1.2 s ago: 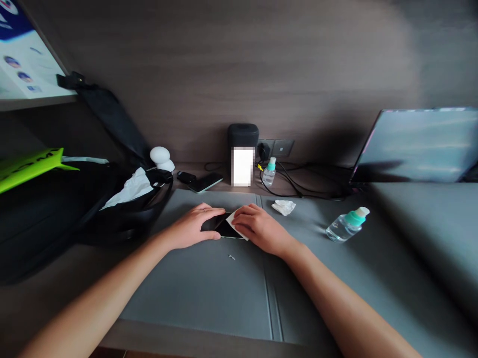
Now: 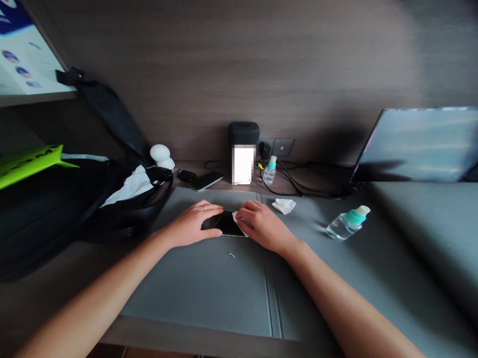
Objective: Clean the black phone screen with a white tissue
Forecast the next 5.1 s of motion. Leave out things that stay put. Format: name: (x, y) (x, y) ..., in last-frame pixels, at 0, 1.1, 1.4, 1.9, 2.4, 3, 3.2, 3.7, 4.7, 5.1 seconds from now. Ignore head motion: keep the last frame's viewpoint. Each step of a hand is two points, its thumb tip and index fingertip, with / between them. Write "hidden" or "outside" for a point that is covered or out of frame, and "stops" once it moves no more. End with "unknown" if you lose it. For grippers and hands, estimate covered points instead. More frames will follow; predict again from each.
folded white tissue: (238, 222) (243, 218) (248, 219) (247, 220) (244, 224) (241, 223) (234, 224) (230, 228) (234, 218) (226, 216)
right hand: (237, 221)/(236, 223) (247, 220)/(247, 224) (250, 218)/(252, 224) (248, 218)/(252, 225) (246, 221)/(250, 228) (245, 224)/(243, 227) (238, 228)/(237, 230) (223, 248)/(226, 232) (220, 267)/(228, 221) (210, 271)/(220, 219)

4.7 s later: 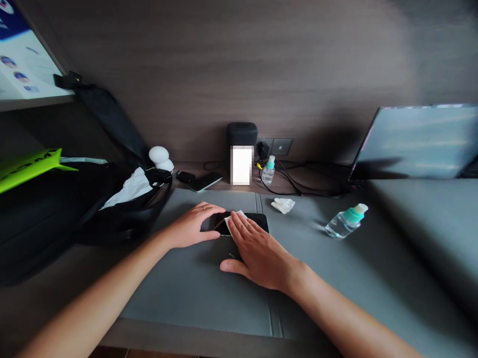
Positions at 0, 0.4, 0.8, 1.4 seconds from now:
folded white tissue: (235, 220) (227, 218) (229, 220) (224, 220)
right hand: (221, 269)/(228, 222) (211, 273)/(221, 220) (213, 270)/(223, 222) (211, 277)/(217, 223)

